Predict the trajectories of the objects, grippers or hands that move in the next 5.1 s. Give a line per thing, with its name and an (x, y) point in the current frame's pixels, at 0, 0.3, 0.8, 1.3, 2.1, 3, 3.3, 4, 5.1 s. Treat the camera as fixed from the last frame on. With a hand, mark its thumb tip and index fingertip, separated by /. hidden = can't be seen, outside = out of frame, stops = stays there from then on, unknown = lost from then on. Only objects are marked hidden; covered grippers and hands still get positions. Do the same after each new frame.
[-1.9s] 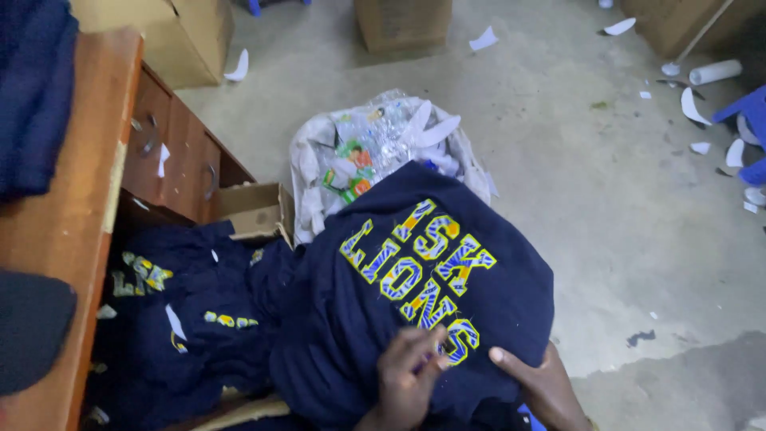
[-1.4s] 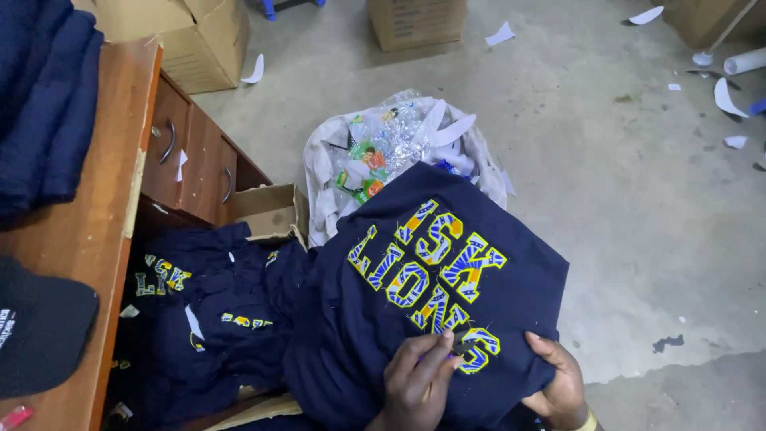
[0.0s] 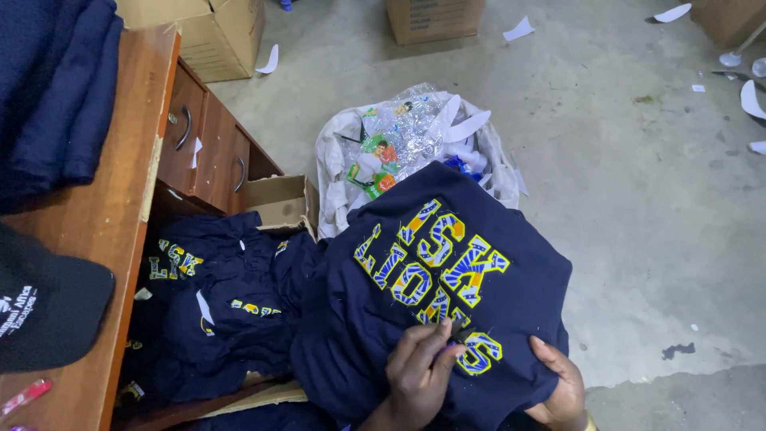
purple-handled thread snips: (455, 333) (462, 337) (461, 345) (458, 344) (473, 327) (465, 326) (464, 323) (469, 338) (473, 363)
left hand: (464, 348)/(449, 326) (468, 343)/(460, 322) (464, 351)/(455, 332) (463, 349)/(453, 335) (467, 331)/(474, 319) (457, 326)/(462, 315) (458, 323)/(458, 316) (468, 341)/(471, 327) (478, 377)/(468, 360)
right hand: (534, 340)/(506, 331) (525, 362)/(506, 319) (523, 344)/(506, 339) (521, 353)/(511, 342) (513, 387)/(521, 358) (520, 376)/(523, 350) (513, 366)/(518, 342) (518, 370)/(527, 338) (512, 354)/(527, 324)

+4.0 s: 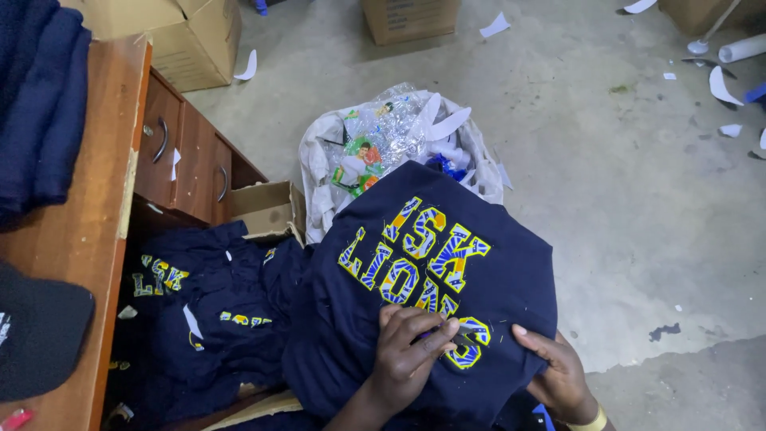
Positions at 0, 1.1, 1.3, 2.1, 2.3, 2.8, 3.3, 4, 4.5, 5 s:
navy shirt with ISK LIONS lettering: (400, 281) (396, 276) (397, 275) (398, 267) (403, 265) (402, 267) (404, 266) (403, 269) (402, 275) (400, 278)
purple-handled thread snips: (456, 334) (462, 359) (461, 359) (443, 352) (439, 351) (432, 357) (433, 357) (431, 357) (427, 352) (443, 336)
left hand: (455, 337)/(457, 323) (467, 372)/(456, 355) (465, 369)/(455, 355) (464, 378)/(456, 361) (445, 365)/(434, 350) (436, 368)/(422, 352) (435, 369)/(422, 354) (435, 364)/(424, 349) (436, 356)/(421, 338) (446, 344)/(436, 329)
right hand: (507, 361)/(513, 329) (500, 345)/(513, 316) (499, 346)/(515, 317) (491, 365)/(501, 330) (495, 360)/(506, 331) (501, 353)/(505, 327) (501, 359)/(507, 336) (501, 351)/(498, 335) (494, 349)/(481, 319) (494, 352)/(480, 321)

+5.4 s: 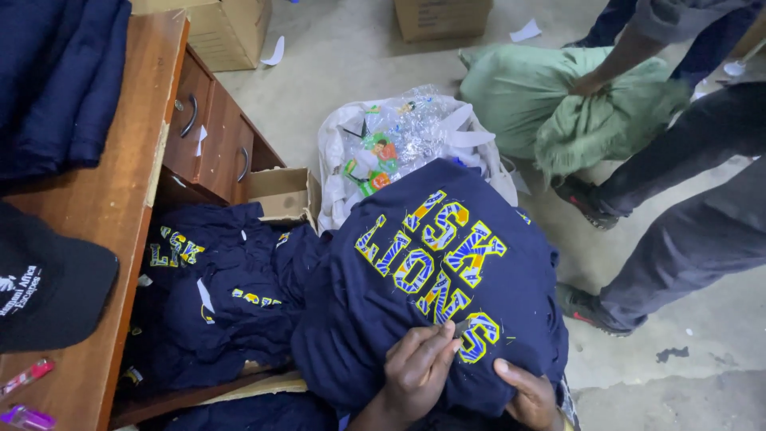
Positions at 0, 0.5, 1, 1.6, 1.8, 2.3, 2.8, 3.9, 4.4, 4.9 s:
navy shirt with ISK LIONS lettering: (414, 271) (417, 271) (429, 277) (421, 278) (413, 285) (437, 304) (443, 296) hidden hidden (434, 295)
purple-handled thread snips: (457, 330) (458, 331) (410, 320) (407, 318) (404, 320) (446, 356) (425, 353) (430, 350) (437, 346) (393, 308)
left hand: (457, 341)/(450, 324) (460, 340)/(451, 326) (420, 320)/(410, 302) (415, 324)/(410, 304) (413, 322)/(411, 300) (449, 366)/(438, 345) (428, 363)/(417, 346) (435, 359)/(422, 342) (435, 355)/(427, 345) (399, 313)/(395, 294)
right hand: (498, 359)/(485, 327) (502, 430)/(487, 378) (519, 404)/(490, 387) (503, 352)/(495, 346) (482, 355)/(500, 302) (502, 349)/(488, 305) (509, 333)/(490, 323) unknown

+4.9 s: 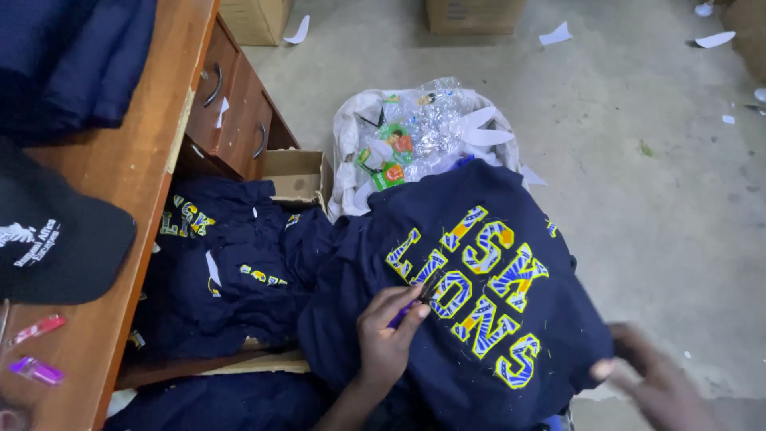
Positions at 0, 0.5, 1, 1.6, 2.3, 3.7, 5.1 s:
navy shirt with ISK LIONS lettering: (450, 295) (443, 311) (461, 326) (459, 326) (459, 329) stops
purple-handled thread snips: (418, 302) (420, 309) (463, 315) (458, 302) (462, 300) (471, 339) (475, 335)
left hand: (423, 306)/(420, 288) (431, 315)/(426, 295) (462, 327)/(458, 306) (447, 307)/(463, 298) (454, 303)/(460, 289) (470, 348)/(464, 326) (472, 341)/(471, 326)
right hand: (596, 367)/(587, 327) (494, 291)/(471, 272) (541, 331)/(518, 328) (536, 327)/(499, 306) (535, 325)/(506, 312) (532, 323)/(513, 320) (532, 331)/(524, 322)

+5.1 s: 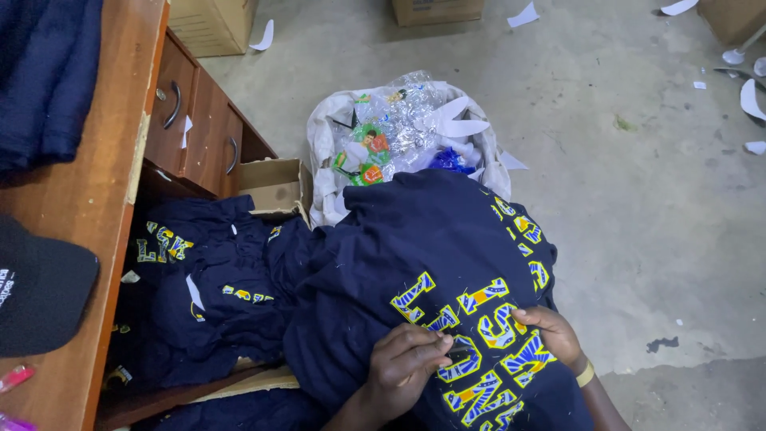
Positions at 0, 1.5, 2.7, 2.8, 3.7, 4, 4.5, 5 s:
purple-handled thread snips: (454, 347) (458, 334) (456, 380) (451, 380) (460, 369) (454, 363) stops
left hand: (452, 353)/(448, 339) (443, 345)/(460, 339) (460, 387)/(450, 360) (463, 389)/(450, 364) (466, 376)/(454, 364) (461, 373)/(446, 362) stops
right hand: (521, 323)/(513, 314) (527, 340)/(500, 326) (528, 347)/(519, 336) (524, 335)/(509, 330) (523, 343)/(513, 327) (523, 326)/(502, 318) (524, 337)/(515, 323) (522, 326)/(499, 320)

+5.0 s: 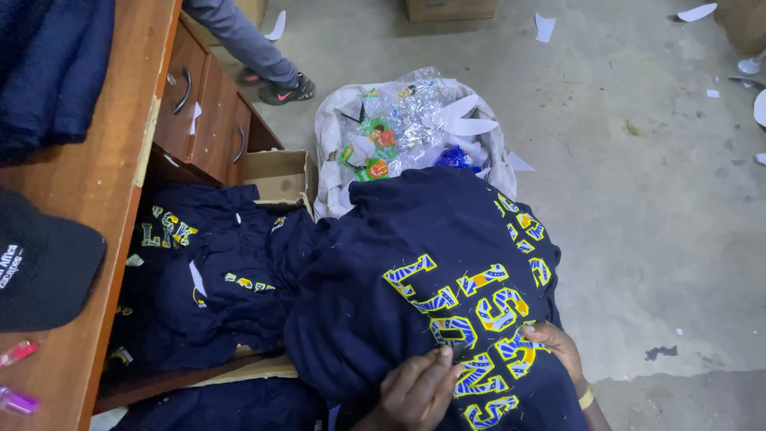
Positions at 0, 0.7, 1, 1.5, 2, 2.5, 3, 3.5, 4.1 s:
navy shirt with ISK LIONS lettering: (443, 315) (445, 321) (458, 313) (458, 310) (457, 312) (451, 317) (447, 322) stops
purple-handled thread snips: (455, 357) (453, 349) (434, 324) (462, 353) (444, 353) (443, 365) (418, 351) (422, 350) (397, 371)
left hand: (461, 365)/(448, 353) (455, 360)/(445, 347) (442, 330)/(438, 310) (465, 358)/(460, 338) (443, 364)/(437, 345) (445, 376)/(435, 360) (422, 358)/(410, 346) (423, 356)/(417, 348) (420, 362)/(411, 339)
right hand: (523, 324)/(500, 317) (530, 343)/(518, 319) (525, 314)/(513, 274) (508, 339)/(485, 325) (493, 348)/(477, 308) (504, 353)/(471, 323) (496, 362)/(476, 317) (494, 366)/(476, 324) (497, 368)/(469, 325)

